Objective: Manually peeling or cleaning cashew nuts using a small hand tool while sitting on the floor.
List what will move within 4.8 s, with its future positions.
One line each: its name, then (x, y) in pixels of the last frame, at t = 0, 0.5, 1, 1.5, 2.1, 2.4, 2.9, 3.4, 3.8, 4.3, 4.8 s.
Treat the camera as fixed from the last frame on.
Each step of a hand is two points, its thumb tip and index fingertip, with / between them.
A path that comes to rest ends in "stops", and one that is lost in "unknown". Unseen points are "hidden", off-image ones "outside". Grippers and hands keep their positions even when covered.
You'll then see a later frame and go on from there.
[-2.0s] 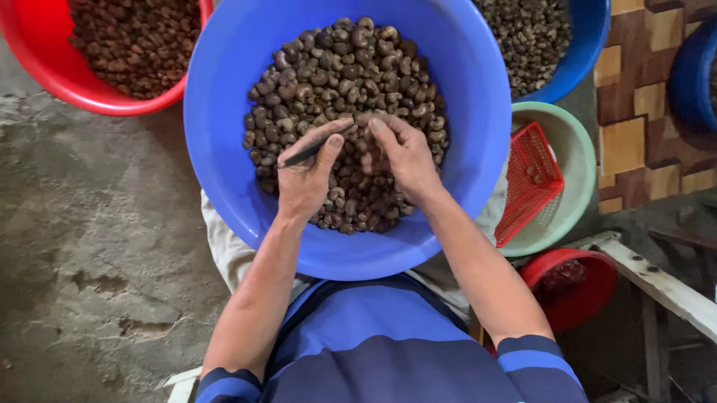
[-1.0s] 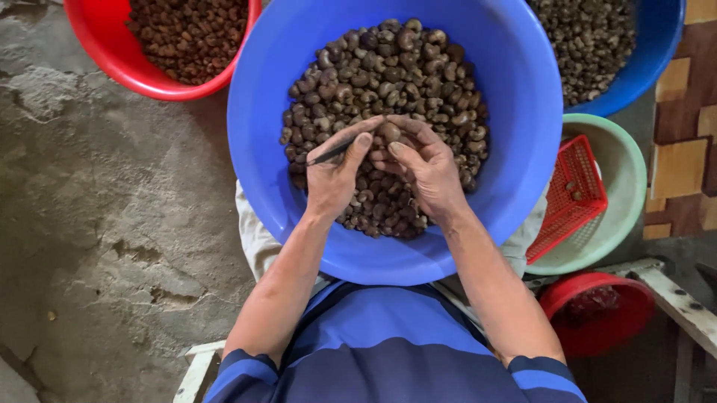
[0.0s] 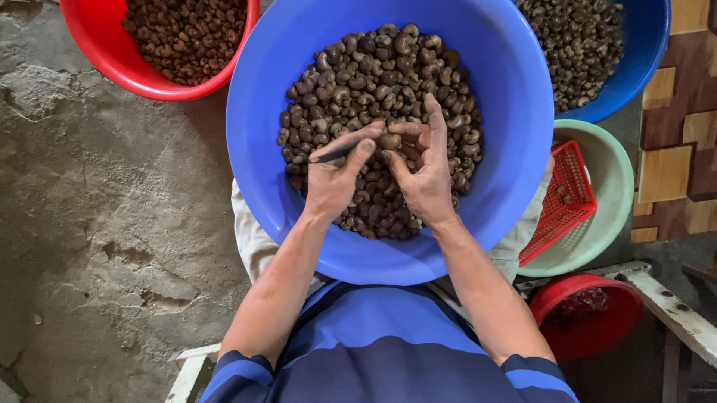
small black peeling knife: (339, 152) (339, 157) (329, 146) (324, 142) (349, 150) (364, 157) (351, 155) (348, 160) (350, 155) (351, 160) (352, 162)
left hand: (373, 142)/(381, 130) (374, 145)/(386, 134) (355, 135)/(362, 126) (350, 131)/(357, 118) (374, 137)/(378, 126) (388, 149)/(398, 135) (381, 149)/(390, 140) (383, 150)/(393, 141) (381, 148)/(391, 138) (380, 151)/(392, 138) (386, 157)/(395, 147)
right hand: (388, 151)/(432, 100) (393, 151)/(413, 111) (580, 173)/(583, 163) (533, 146)/(527, 131) (383, 158)/(395, 135) (411, 139)/(403, 125) (394, 157)/(393, 136) (390, 160)/(396, 137) (386, 164)/(397, 138) (390, 156)/(392, 134) (397, 153)/(393, 133)

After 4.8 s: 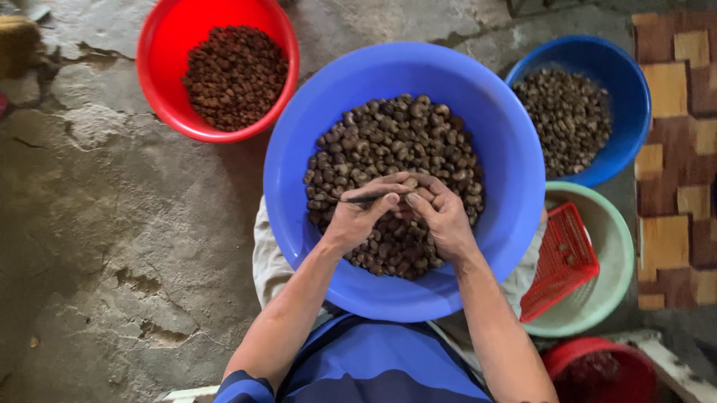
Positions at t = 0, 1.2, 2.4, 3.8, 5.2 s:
small black peeling knife: (369, 198) (348, 179) (354, 188) (352, 185) (346, 181)
brown cashew nut: hidden hidden (394, 174) (391, 175) (477, 174)
left hand: (399, 196)/(407, 188) (372, 169)/(377, 161) (377, 179)/(387, 169) (382, 176)/(389, 168) (372, 174)/(380, 169)
right hand: (409, 193)/(406, 176) (405, 181)/(403, 164) (400, 172)/(399, 179) (394, 183)/(397, 167) (475, 182)/(479, 168)

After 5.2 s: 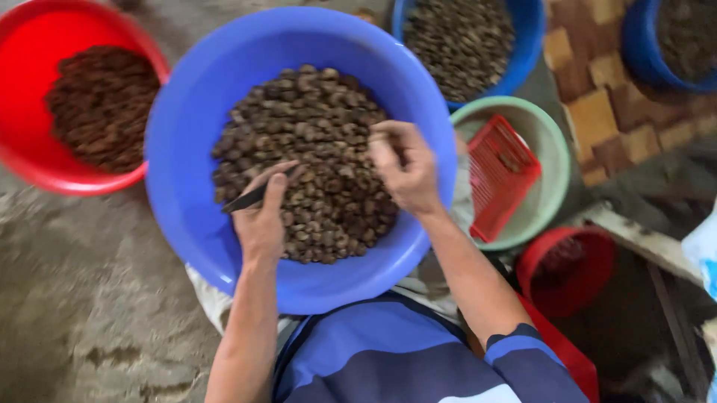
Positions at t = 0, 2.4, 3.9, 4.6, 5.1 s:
small black peeling knife: (253, 195) (243, 184) (260, 196) (266, 196) (269, 196)
left hand: (277, 177)/(285, 168) (267, 162)/(266, 151) (286, 175)/(292, 163) (295, 180)/(297, 171) (288, 177)/(295, 165)
right hand: (378, 146)/(377, 130) outside/(442, 2) (308, 172)/(301, 156) (298, 179)/(293, 155) (299, 180)/(295, 159)

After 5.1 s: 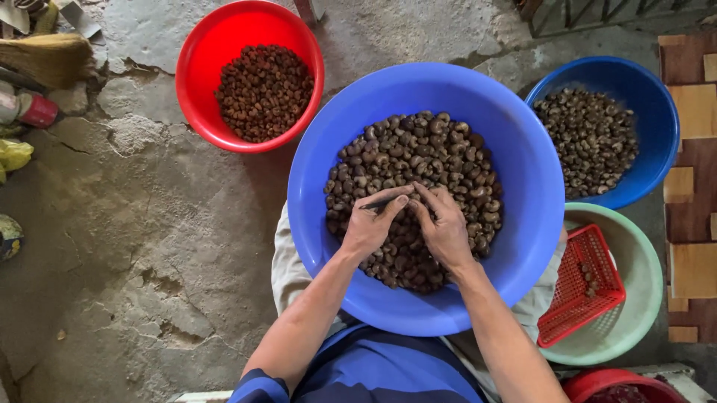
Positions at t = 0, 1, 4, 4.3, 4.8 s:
small black peeling knife: (379, 204) (376, 202) (369, 186) stops
left hand: (404, 195)/(412, 188) (405, 198)/(416, 191) (397, 184)/(397, 172) (394, 176)/(394, 165) (394, 179)/(390, 169)
right hand: (413, 202)/(416, 184) (414, 206)/(416, 182) outside (461, 181)/(464, 186) (392, 232)/(390, 227)

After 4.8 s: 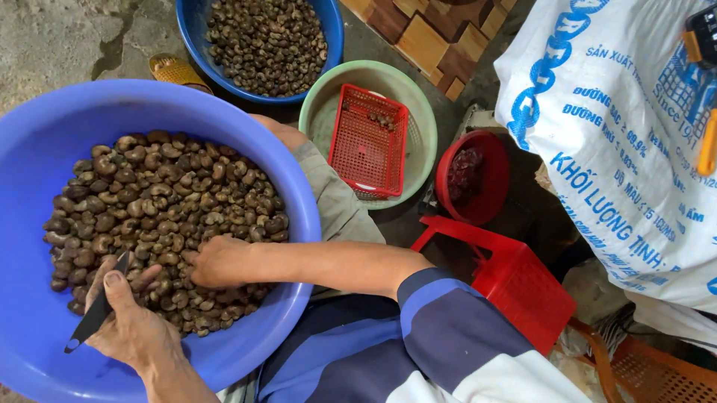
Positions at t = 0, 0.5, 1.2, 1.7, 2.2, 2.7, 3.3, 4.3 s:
small black peeling knife: (99, 309) (99, 308) (106, 304) (109, 305) (120, 312) (128, 311) (133, 308) (135, 304)
brown cashew nut: hidden hidden (160, 236) (148, 247) (157, 254) (161, 257) (163, 256) (345, 119)
left hand: (109, 276)/(108, 264) (112, 274)/(107, 264) (120, 269)/(117, 259) (126, 274)/(124, 258) (135, 282)/(140, 265) (144, 277)/(153, 258) (143, 278)/(150, 258) (140, 277)/(147, 257)
right hand: (214, 275)/(210, 271) (211, 286)/(200, 282) (165, 246)/(159, 245) (160, 256)/(146, 246) (165, 260)/(154, 241) (168, 265)/(159, 246) (167, 265)/(155, 248) (339, 126)/(342, 111)

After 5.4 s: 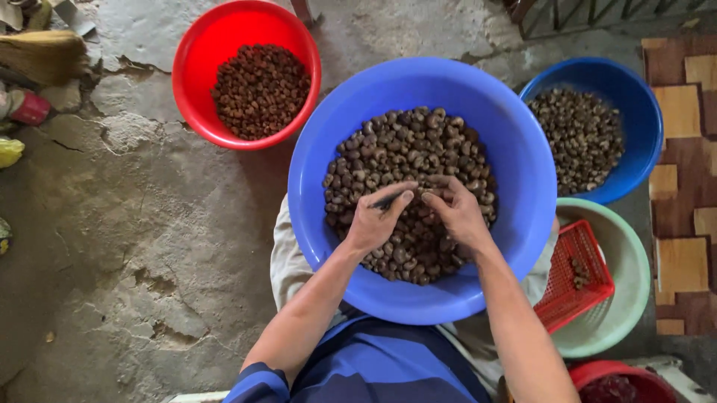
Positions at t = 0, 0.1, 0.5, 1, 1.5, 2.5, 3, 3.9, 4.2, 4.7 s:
brown cashew nut: (425, 188) (424, 187) (423, 194) (420, 197) (420, 199) (422, 198) (421, 199) (419, 202) (424, 201) (425, 204)
left hand: (408, 192)/(415, 182) (410, 195)/(418, 184) (409, 194)/(419, 186) (408, 195)/(417, 188) (407, 196)/(414, 191) (414, 200)/(422, 195) (411, 198)/(420, 193) (407, 200)/(417, 193) (409, 202)/(419, 196) (411, 203)/(421, 199)
right hand: (428, 195)/(431, 187) (431, 190)/(429, 185) (427, 200)/(425, 190) (422, 204)/(424, 186) stops

